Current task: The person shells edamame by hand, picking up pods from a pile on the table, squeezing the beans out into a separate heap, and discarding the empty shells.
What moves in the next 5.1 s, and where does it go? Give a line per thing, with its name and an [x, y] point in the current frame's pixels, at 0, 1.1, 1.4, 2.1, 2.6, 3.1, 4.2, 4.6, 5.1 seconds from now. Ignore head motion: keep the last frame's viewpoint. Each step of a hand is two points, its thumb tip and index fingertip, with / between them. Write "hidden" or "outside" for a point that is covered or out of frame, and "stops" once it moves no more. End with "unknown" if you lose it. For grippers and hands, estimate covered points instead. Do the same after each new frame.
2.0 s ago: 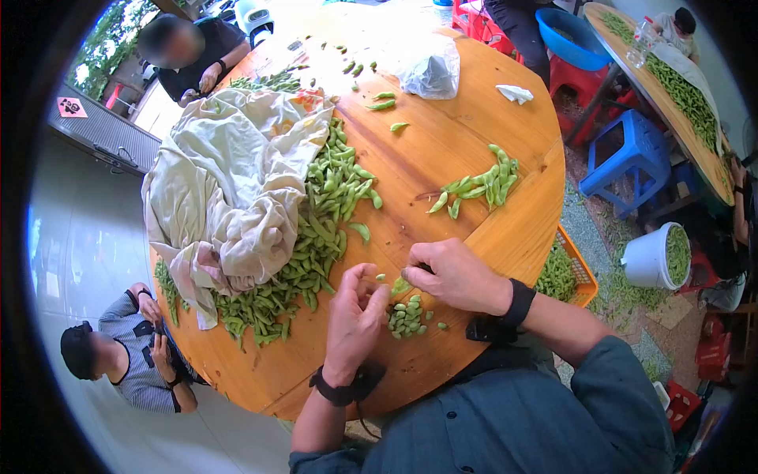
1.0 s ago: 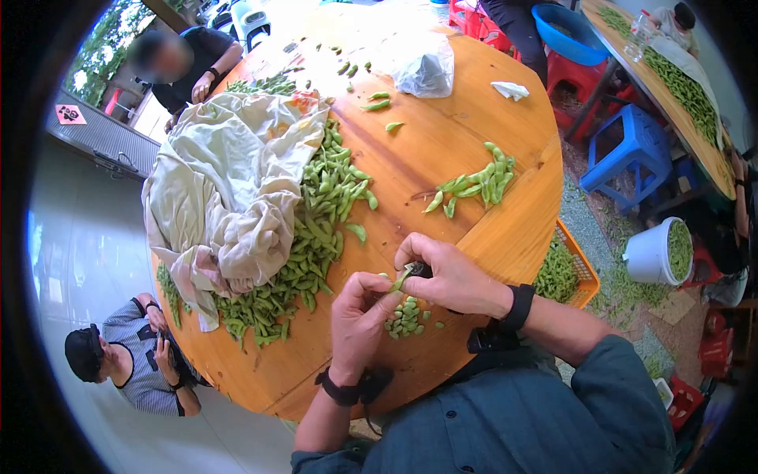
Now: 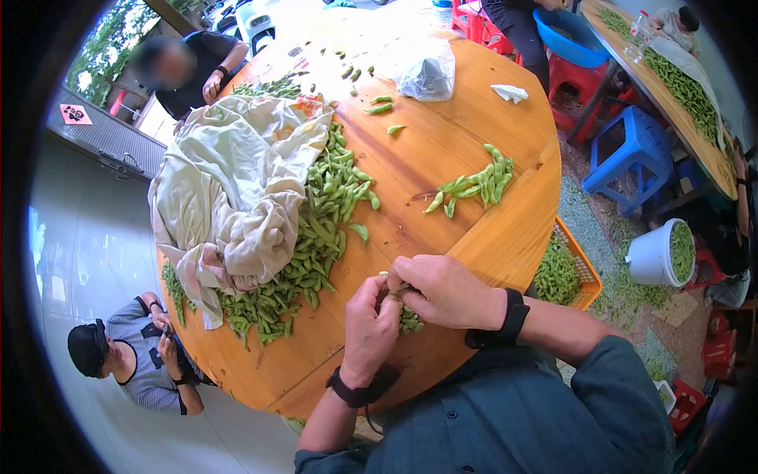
small black clipper tool: [409, 289] [407, 257] [411, 259] [421, 270] [418, 268] [421, 274] [409, 282] stops
green edamame pod: [393, 293] [438, 229] stops
green edamame pod: hidden hidden [353, 236] [398, 270] [397, 270] [398, 278] [392, 285] [387, 291] [381, 299]
left hand: [389, 294]/[396, 282] [355, 240]/[354, 222] [353, 241]/[349, 230] [392, 278]/[392, 278] [391, 281]/[390, 281] [399, 289]/[389, 279] [385, 285]/[396, 286] [385, 298]/[393, 298] [383, 300]/[383, 308]
right hand: [403, 292]/[401, 282] [421, 266]/[419, 262] [422, 263]/[413, 257] [415, 275]/[407, 269] [413, 269]/[407, 265] [414, 276]/[413, 273] [402, 282]/[405, 291] [397, 288]/[396, 280] [395, 291]/[395, 287]

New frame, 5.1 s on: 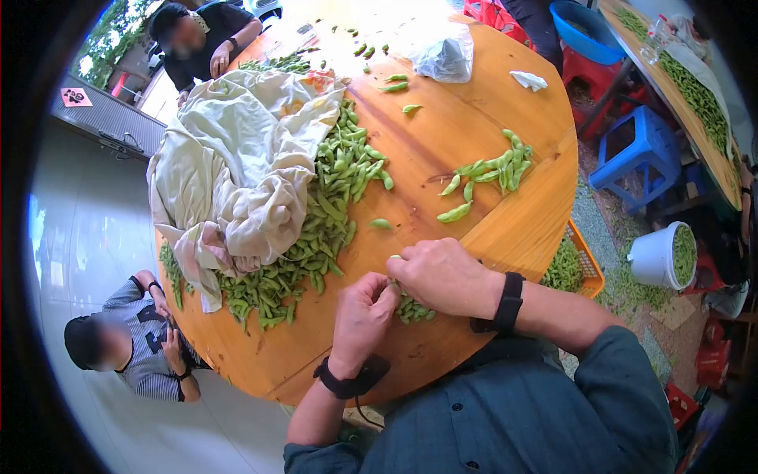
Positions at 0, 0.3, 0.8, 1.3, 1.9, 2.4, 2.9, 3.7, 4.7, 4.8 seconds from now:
small black clipper tool: [421, 269] [423, 268] [425, 267] [439, 285] [454, 223] [451, 229] [440, 241] [421, 254] hidden hidden
green edamame pod: [393, 284] [386, 275] [403, 273] [408, 270] [437, 226] [443, 209] stops
green edamame pod: [380, 224] [380, 224] [380, 224] [380, 224] [380, 224] [380, 224] [394, 238] [418, 260] stops
left hand: [394, 285]/[393, 294] [382, 280]/[386, 281] [398, 283]/[402, 280] [397, 281]/[402, 278] [386, 291]/[388, 280] [400, 274]/[403, 264] [389, 245]/[381, 232] [413, 267]/[405, 261] [412, 270]/[401, 263] [410, 266]/[400, 257]
right hand: [407, 277]/[407, 272] [406, 267]/[408, 254] [408, 280]/[407, 277] [408, 275]/[409, 268] [447, 228]/[443, 218] [461, 228]/[448, 216] [432, 244]/[424, 231] [424, 253]/[421, 247] [421, 264]/[423, 266] [420, 263]/[421, 265]

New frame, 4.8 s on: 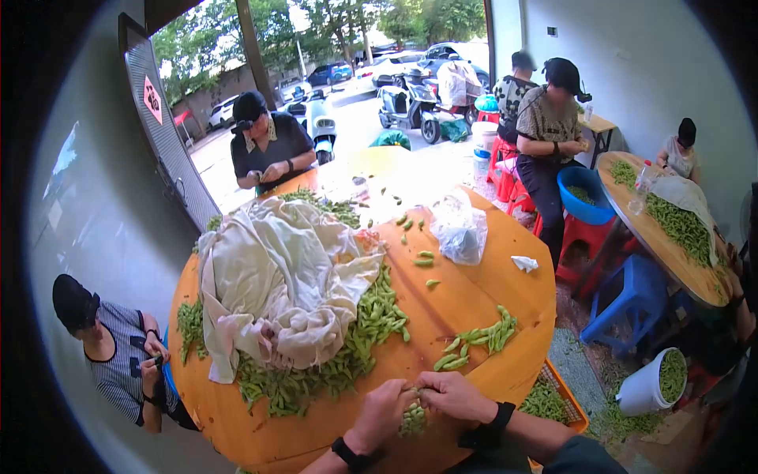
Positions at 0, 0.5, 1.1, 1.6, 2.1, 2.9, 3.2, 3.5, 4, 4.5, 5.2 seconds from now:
small black clipper tool: hidden hidden [429, 388] hidden hidden [447, 364] [446, 374] [435, 378] [433, 378] [436, 381] [450, 406]
green edamame pod: [415, 391] [413, 384] [407, 386] [416, 396] [455, 351] hidden hidden hidden hidden hidden hidden
green edamame pod: hidden hidden hidden hidden hidden [404, 331] [396, 360] [404, 362] [417, 379] [419, 380] [420, 387]
left hand: [414, 393]/[408, 387] [407, 381]/[407, 384] [400, 379]/[406, 390] [411, 386]/[417, 395] [406, 387]/[403, 380] [409, 337]/[397, 332] [398, 370]/[388, 364] [398, 368]/[399, 369] [414, 387]/[414, 385] [417, 390]/[410, 389] [416, 394]/[414, 398]
right hand: [421, 393]/[421, 395] [417, 389]/[420, 388] [415, 390]/[412, 376] [419, 389]/[424, 387] [462, 354]/[467, 346] [452, 366]/[446, 360] [443, 375]/[437, 371] [431, 378]/[424, 373] [426, 379]/[418, 380] [428, 381]/[423, 382] [426, 388]/[423, 391]

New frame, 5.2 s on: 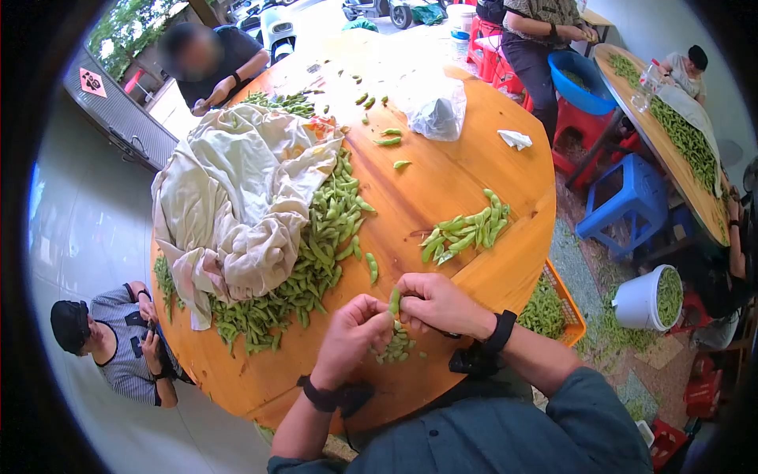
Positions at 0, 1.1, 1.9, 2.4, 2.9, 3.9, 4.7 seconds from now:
small black clipper tool: [434, 324] [394, 311] [397, 309] [421, 348] [421, 343] [414, 334] [408, 302]
green edamame pod: [394, 302] [372, 313] [366, 320] [378, 323] [378, 319] [381, 320] [386, 313]
left hand: [389, 312]/[388, 316] [371, 320]/[369, 328] [367, 329]/[367, 328] [374, 333]/[375, 328] [372, 334]/[368, 326] [384, 336]/[370, 327] [377, 321]/[376, 315]
right hand: [402, 302]/[399, 306] [382, 312]/[385, 308] [381, 315]/[387, 305] [380, 330]/[385, 330] [384, 327]/[384, 321] [383, 323]/[384, 315] [395, 309]/[394, 302]

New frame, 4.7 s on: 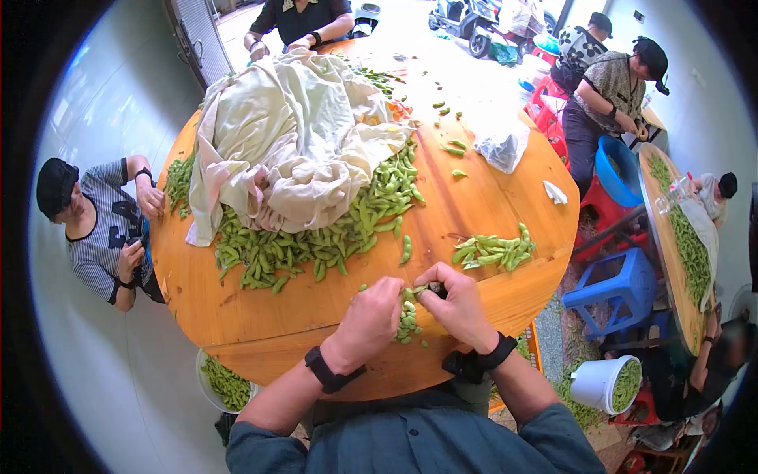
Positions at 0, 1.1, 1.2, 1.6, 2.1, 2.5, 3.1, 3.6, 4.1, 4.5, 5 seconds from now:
small black clipper tool: [435, 289] [437, 290] [437, 291] [438, 293] [435, 295] [434, 295] [432, 296] [421, 295] [418, 296] [415, 301] [422, 300]
green edamame pod: [406, 249] [419, 283] [420, 284] [420, 285] [417, 292] [415, 293] [406, 292] [405, 293] [399, 296] stops
left hand: [401, 297]/[402, 291] [416, 290]/[415, 291] [416, 292]/[415, 293] [416, 295]/[411, 295] [415, 299]/[414, 299] [414, 301]/[409, 291] [404, 291]/[409, 299] [400, 298]/[400, 291] [390, 302]/[390, 294] [392, 305]/[397, 298] [385, 300]/[392, 290]
right hand: [421, 292]/[422, 286] [430, 292]/[423, 283] [428, 294]/[421, 288] [427, 295]/[424, 291] [426, 293]/[422, 290] [424, 296]/[420, 296] [417, 297]/[417, 296] [410, 297]/[416, 284] [411, 295]/[418, 290] [407, 302]/[418, 297] [412, 297]/[419, 287]

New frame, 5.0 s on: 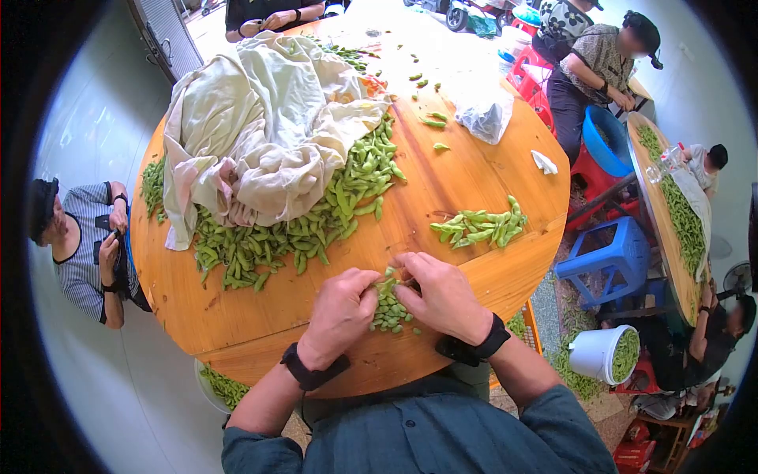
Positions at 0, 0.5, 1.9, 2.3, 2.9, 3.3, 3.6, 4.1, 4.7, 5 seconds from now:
small black clipper tool: [410, 286] [412, 285] [432, 272] [429, 277] [423, 284] hidden hidden hidden hidden hidden
green edamame pod: [386, 283] [388, 283] [402, 273] [479, 224] hidden hidden hidden hidden hidden hidden
left hand: [371, 289]/[377, 278] [377, 285]/[384, 276] [373, 277]/[377, 270] [375, 268]/[386, 262] [363, 281]/[371, 270] [356, 279]/[359, 272] [363, 297]/[360, 294] [382, 252]/[373, 256] [408, 300]/[412, 277] [392, 333]/[402, 305]
right hand: [399, 284]/[406, 272] [401, 287]/[404, 279] [421, 269]/[426, 265] [482, 236]/[484, 218] [420, 286]/[417, 276] [420, 303]/[418, 285] [414, 304]/[411, 289] [453, 290]/[451, 274] [455, 320]/[458, 312] [406, 330]/[411, 320]

